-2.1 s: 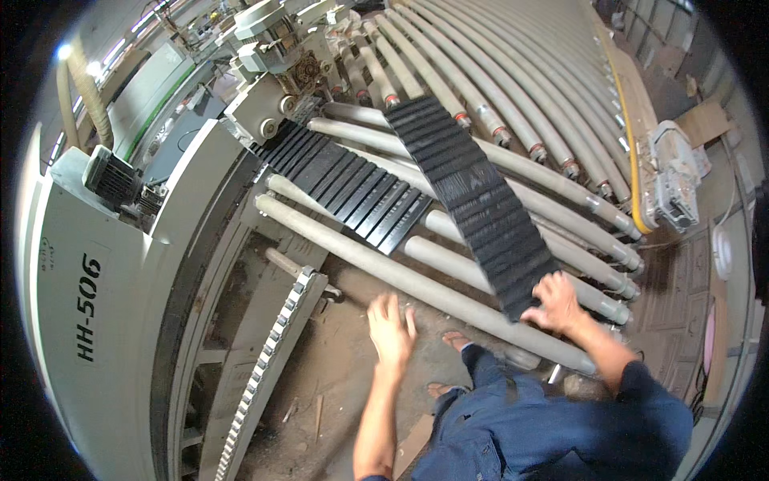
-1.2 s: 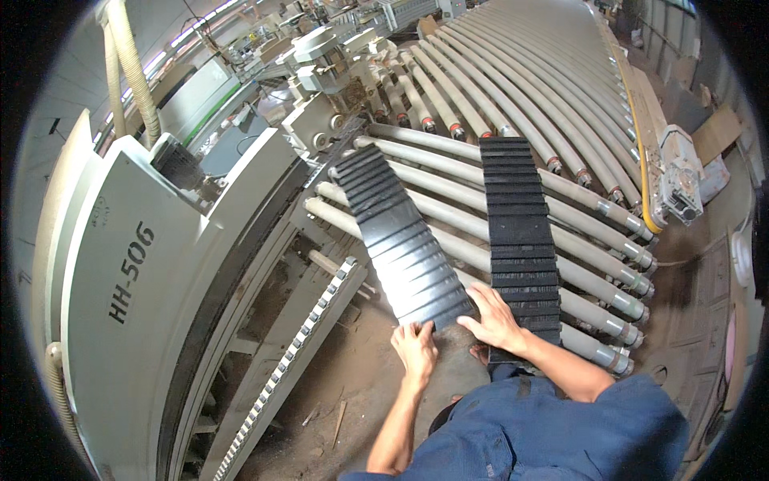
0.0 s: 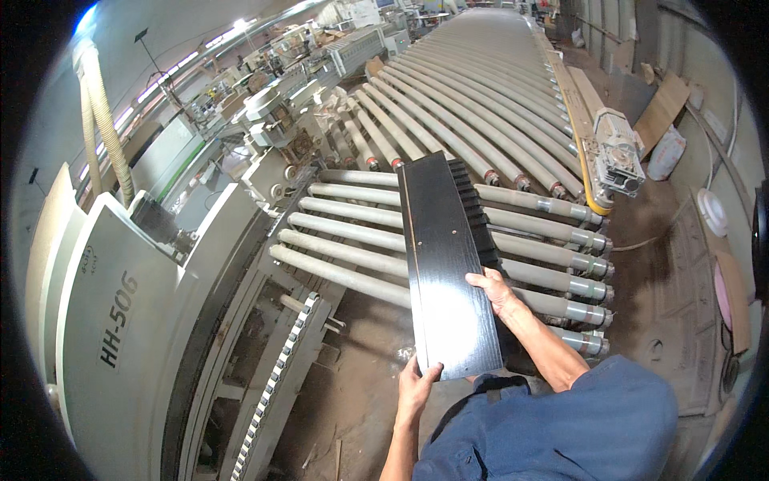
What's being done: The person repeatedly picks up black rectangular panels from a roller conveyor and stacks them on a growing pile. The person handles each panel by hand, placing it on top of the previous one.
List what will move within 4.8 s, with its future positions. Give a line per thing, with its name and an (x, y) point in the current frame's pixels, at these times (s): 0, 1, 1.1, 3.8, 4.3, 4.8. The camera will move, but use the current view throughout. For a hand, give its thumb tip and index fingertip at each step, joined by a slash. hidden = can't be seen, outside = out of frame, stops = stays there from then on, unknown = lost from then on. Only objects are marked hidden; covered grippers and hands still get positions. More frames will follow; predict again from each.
black grooved rectangular panel: (442, 250) (426, 262) (421, 266) (448, 287) (444, 293) hidden
left hand: (439, 364)/(428, 350) (374, 362)/(373, 359) (359, 365)/(365, 362) (426, 354)/(399, 336) (433, 349)/(395, 339) (421, 388)/(402, 390)
right hand: (467, 277)/(462, 274) (478, 305)/(482, 278) (488, 273)/(492, 249) unknown

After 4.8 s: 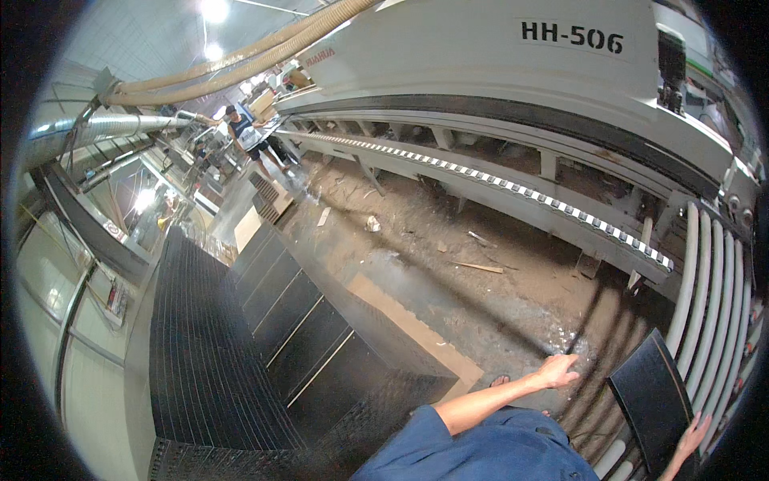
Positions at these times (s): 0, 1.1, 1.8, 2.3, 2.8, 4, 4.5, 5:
left hand: (573, 376)/(574, 355) (507, 389)/(503, 382) (499, 384)/(502, 382) (502, 390)/(501, 384) (500, 392)/(497, 398) (499, 393)/(499, 387) stops

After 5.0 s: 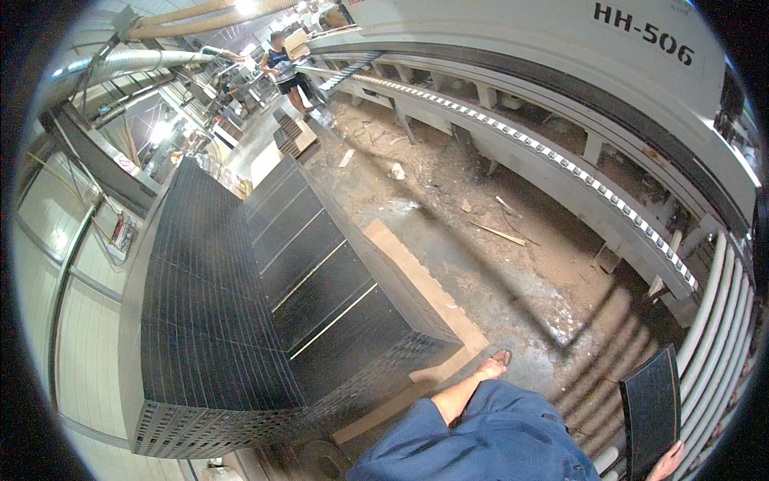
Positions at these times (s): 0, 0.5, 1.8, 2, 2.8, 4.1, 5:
black grooved rectangular panel: (652, 421) (652, 422) (650, 427) (649, 429) (648, 430) (647, 432) (643, 456)
left hand: (506, 372)/(505, 361) (509, 371)/(507, 358) (509, 369)/(511, 362) (509, 367)/(511, 363) (512, 369)/(509, 367) (508, 363)/(507, 360) (499, 222)/(504, 230)
right hand: (681, 442)/(682, 444) (681, 443)/(680, 446) (678, 445)/(682, 446) (678, 446)/(682, 446) (677, 447)/(681, 447) (676, 448)/(680, 449) (666, 466)/(672, 470)

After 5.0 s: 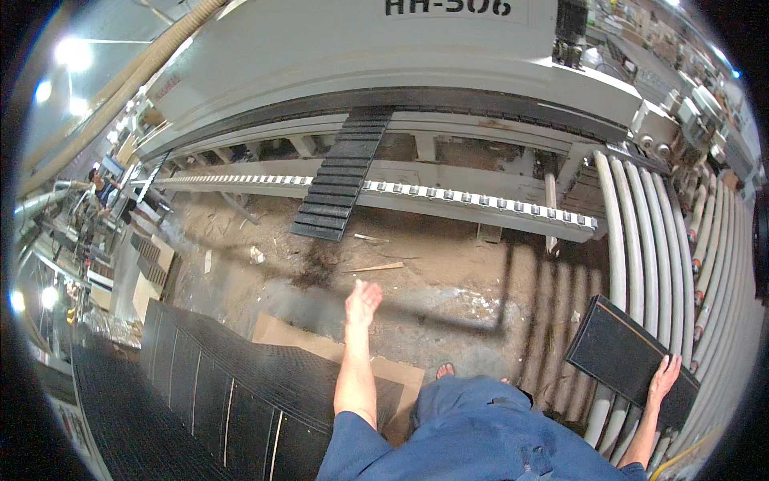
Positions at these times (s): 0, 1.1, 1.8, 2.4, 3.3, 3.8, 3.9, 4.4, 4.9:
black grooved rectangular panel: (344, 170) (441, 180) (518, 195) (577, 204) (646, 221) (666, 235) (674, 240) (680, 302) (684, 371)
left hand: (358, 280)/(369, 282) (435, 253)/(436, 252) (418, 375)/(423, 379) (424, 394)/(421, 404) (428, 409)/(431, 414) (445, 386)/(446, 385) (471, 377)/(470, 372) (596, 322)/(600, 318) (568, 354)/(579, 331)
right hand: (667, 359)/(676, 355) (634, 351)/(648, 341) (509, 272)/(518, 247) (569, 281)/(576, 255) (640, 293)/(645, 268) (648, 305)/(655, 284) (650, 307)/(658, 287) (605, 352)/(622, 336) (660, 395)/(654, 382)

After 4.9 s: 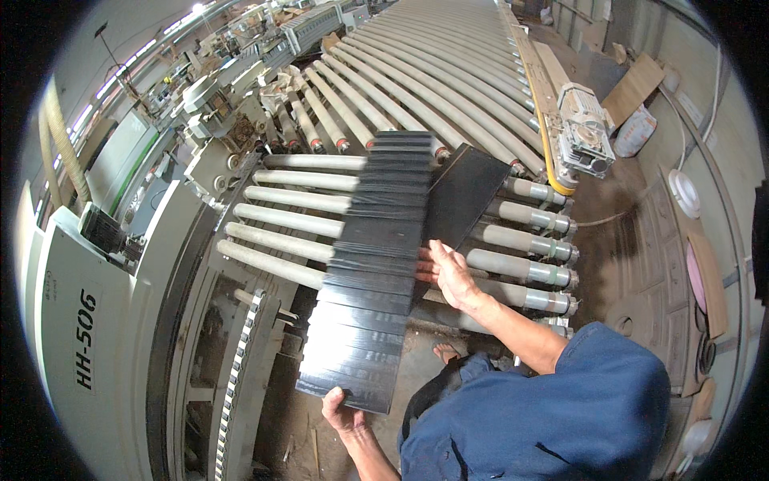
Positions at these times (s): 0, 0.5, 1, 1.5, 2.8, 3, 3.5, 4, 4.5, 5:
black grooved rectangular panel: (379, 257) (407, 257) (405, 261) (394, 272) (378, 315) stops
black grooved rectangular panel: hidden hidden hidden hidden hidden hidden hidden (217, 452) (214, 426) (210, 389)
left hand: (338, 392)/(329, 362) (323, 346)/(316, 338) (353, 338)/(343, 332) (348, 351)/(350, 346) (446, 419)/(455, 414) (446, 419)/(455, 413) (447, 427)/(457, 420) (450, 427)/(460, 420) (446, 428)/(456, 422) (438, 435)/(448, 431)
right hand: (436, 245)/(424, 245) (450, 265)/(447, 276) (443, 261)/(438, 262) (408, 265)/(403, 266) (283, 414)/(278, 414) (285, 425)/(280, 423) (292, 430)/(284, 428) (277, 406)/(256, 400) (289, 363)/(266, 357) (306, 322)/(285, 306)

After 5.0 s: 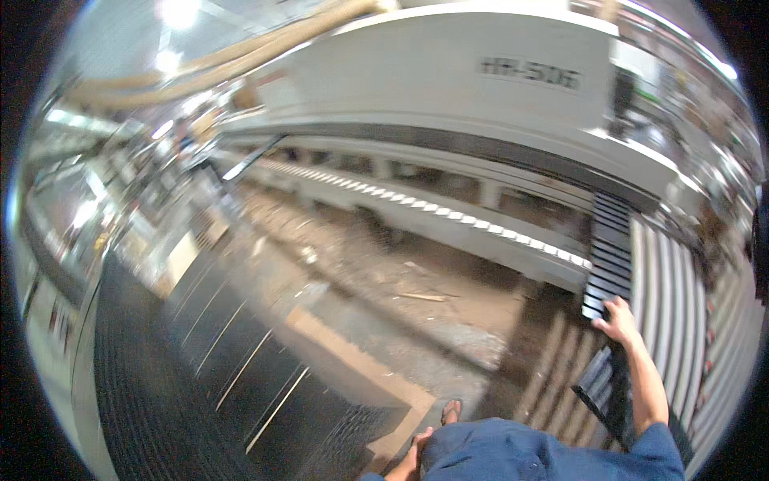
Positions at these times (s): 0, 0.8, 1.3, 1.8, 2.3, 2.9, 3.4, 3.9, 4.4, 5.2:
black grooved rectangular panel: (619, 406) (619, 406) (619, 406) (619, 406) (619, 406) hidden hidden hidden hidden (650, 412)
black grooved rectangular panel: (610, 256) (678, 280) (694, 291) (688, 313) (692, 342) (681, 437) (672, 426) (654, 429) (613, 434) (672, 408)
left hand: (442, 426)/(440, 434) (428, 417)/(424, 426) (468, 388)/(469, 393) (623, 306)/(625, 319) (655, 351)/(662, 348) (613, 407)/(636, 408) (597, 356)/(593, 334) (580, 363)/(575, 353) (541, 341)/(541, 332) (585, 330)/(597, 299)
right hand: (601, 324)/(612, 302) (646, 349)/(656, 326) (649, 356)/(662, 340) (633, 360)/(652, 348) (654, 384)/(666, 375) (665, 445)/(663, 436) unknown

